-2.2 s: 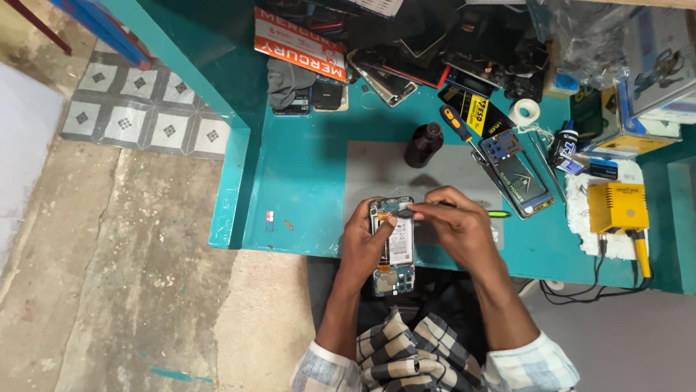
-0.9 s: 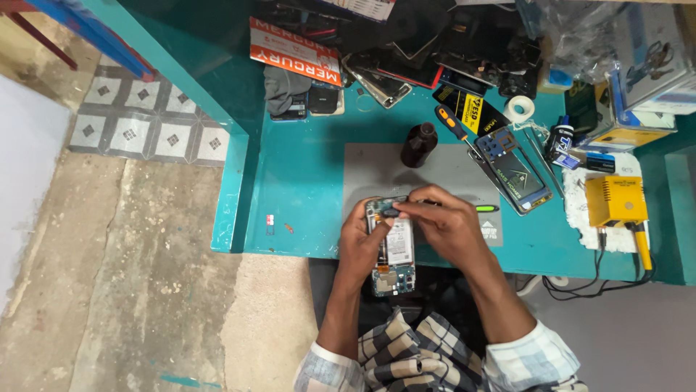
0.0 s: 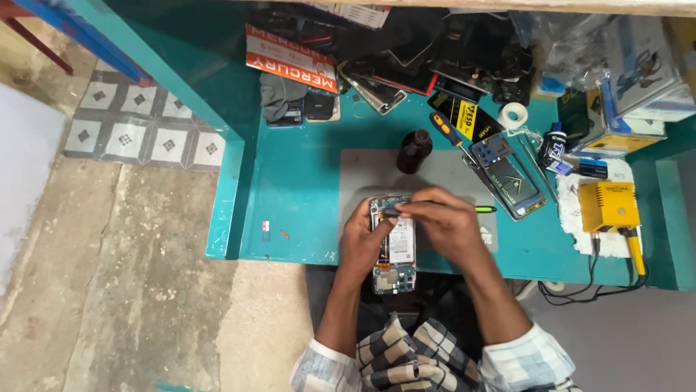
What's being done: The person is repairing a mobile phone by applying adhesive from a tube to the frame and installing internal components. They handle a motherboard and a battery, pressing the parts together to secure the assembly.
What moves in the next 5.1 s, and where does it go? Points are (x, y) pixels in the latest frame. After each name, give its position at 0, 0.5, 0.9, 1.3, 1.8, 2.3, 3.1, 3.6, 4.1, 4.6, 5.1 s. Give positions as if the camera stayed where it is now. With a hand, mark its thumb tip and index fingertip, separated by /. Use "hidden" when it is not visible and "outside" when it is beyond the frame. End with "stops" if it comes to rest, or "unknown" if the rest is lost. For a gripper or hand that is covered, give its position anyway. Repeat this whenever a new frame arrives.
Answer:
opened smartphone with exposed battery and circuit boards: (394, 245) (388, 243) (387, 244) (387, 240) (387, 239) (385, 239) (387, 236) (382, 238) stops
green and black toothbrush: (438, 210) (443, 210) (447, 210) (444, 208) (432, 211) (440, 204) (444, 204) (442, 203) (441, 203) (481, 201) (471, 194)
left hand: (395, 218)/(392, 200) (388, 215)/(385, 198) (388, 218)/(385, 201) (387, 214)/(384, 200) (388, 214)/(384, 197) (386, 215)/(382, 199) (388, 210)/(386, 194) (380, 214)/(377, 195) (381, 212)/(379, 197) (378, 212)/(375, 195) (381, 207)/(379, 196)
right hand: (412, 216)/(402, 204) (422, 214)/(406, 203) (423, 216)/(411, 204) (412, 209)/(413, 200) (395, 213)/(397, 199) (403, 207)/(403, 193) (409, 208)/(408, 196) (403, 211)/(401, 198) (409, 208)/(406, 197) (448, 189)/(448, 177) (447, 174)/(449, 160)

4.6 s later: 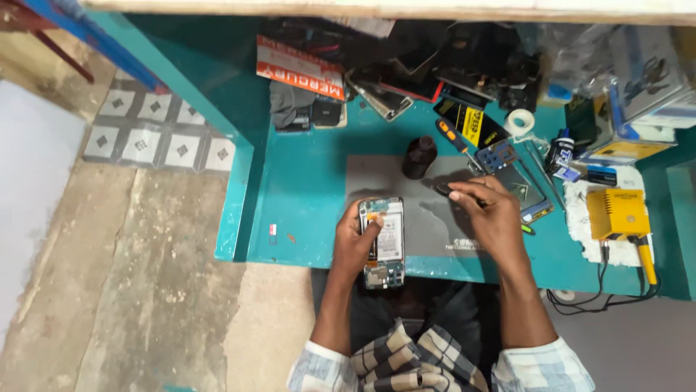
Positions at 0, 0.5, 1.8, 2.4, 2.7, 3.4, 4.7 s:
right hand: (452, 196)/(452, 184) (451, 181)/(453, 168) (390, 214)/(391, 189) (392, 213)/(390, 195) (392, 210)/(391, 195) (393, 210)/(390, 197) (398, 215)/(396, 199)

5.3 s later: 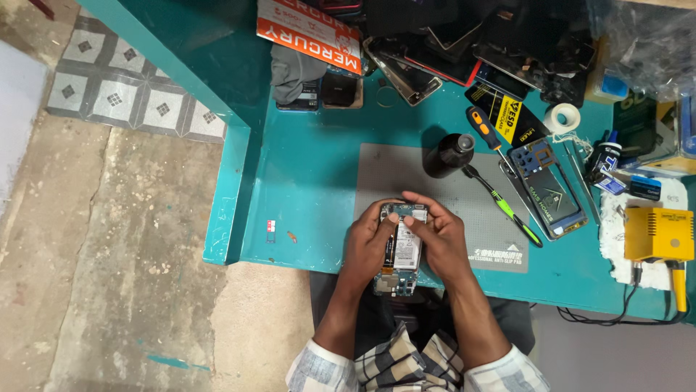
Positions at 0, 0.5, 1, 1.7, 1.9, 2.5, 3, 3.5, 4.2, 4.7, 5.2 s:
opened smartphone with exposed battery and circuit boards: (400, 249) (399, 249) (400, 250) (397, 250) (397, 250) (395, 253) (395, 253) (394, 255) (395, 236) (397, 217) (393, 226)
left hand: (395, 214)/(401, 204) (394, 214)/(400, 203) (397, 215)/(400, 202) (398, 216)/(398, 202) (398, 213)/(399, 202) (392, 213)/(398, 205) (390, 210)/(397, 206) (391, 210)/(398, 213) (352, 198)/(386, 193) (366, 226)/(375, 189) (382, 222)/(379, 193)
right hand: (406, 221)/(404, 195) (406, 217)/(402, 199) (407, 214)/(404, 198) (405, 213)/(402, 196) (403, 212)/(401, 197) (398, 215)/(393, 200) (399, 214)/(391, 200) (397, 213)/(390, 200) (429, 205)/(422, 188) (409, 254)/(411, 239) (422, 227)/(417, 207)

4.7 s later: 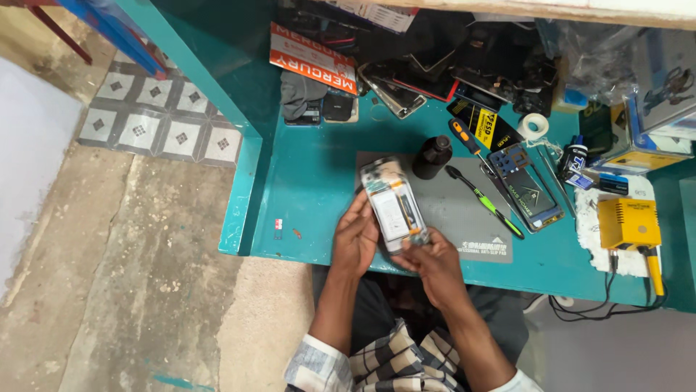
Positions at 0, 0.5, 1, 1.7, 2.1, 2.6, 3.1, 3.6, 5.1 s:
opened smartphone with exposed battery and circuit boards: (395, 208) (392, 218) (395, 217) stops
left hand: (367, 213)/(374, 184) (382, 214)/(378, 191) (388, 219)/(378, 195) (385, 219)/(375, 195) (386, 218)/(376, 196) (388, 218)/(379, 197) (388, 219)/(381, 196) (386, 218)/(379, 195) (386, 226)/(381, 200)
right hand: (407, 242)/(408, 230) (418, 216)/(412, 201) (406, 200)/(397, 194) (404, 200)/(395, 192) (401, 197)/(395, 189) (397, 199)/(394, 199) (400, 203)/(398, 202) (403, 202)/(395, 198) (407, 208)/(399, 198)

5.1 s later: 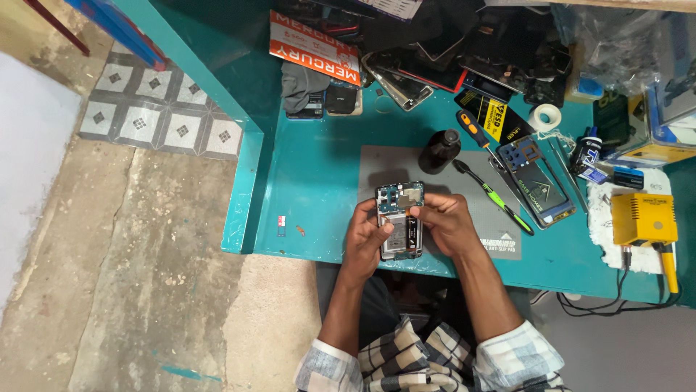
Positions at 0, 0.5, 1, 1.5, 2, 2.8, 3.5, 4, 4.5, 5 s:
right hand: (411, 207)/(403, 196) (412, 211)/(407, 202) (408, 209)/(411, 208) (409, 206)/(404, 201) (410, 205)/(404, 199) (405, 208)/(403, 199) (403, 197)/(400, 189) (405, 199)/(400, 192) (408, 199)/(402, 190) (411, 198)/(406, 187)

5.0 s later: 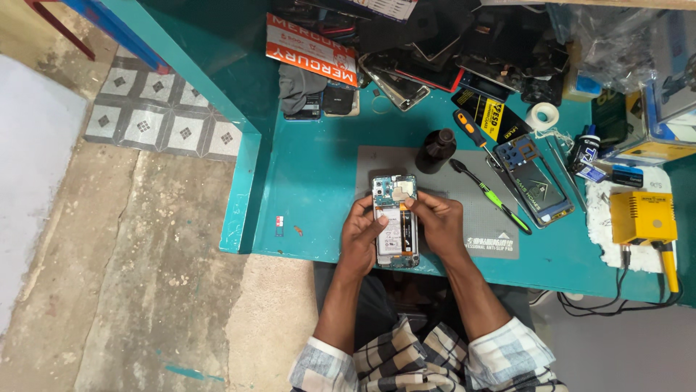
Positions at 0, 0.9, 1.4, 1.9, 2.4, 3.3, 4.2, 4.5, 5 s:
left hand: (385, 218)/(381, 196) (388, 217)/(383, 198) (388, 216)/(382, 197) (382, 208)/(380, 198) stops
right hand: (407, 198)/(402, 187) (405, 195)/(400, 187) (399, 195)/(398, 192) (396, 197)/(395, 185) (385, 202)/(391, 183) (384, 199)/(390, 188) (386, 198)/(392, 190) (392, 192)/(387, 184) (385, 196)/(386, 190)

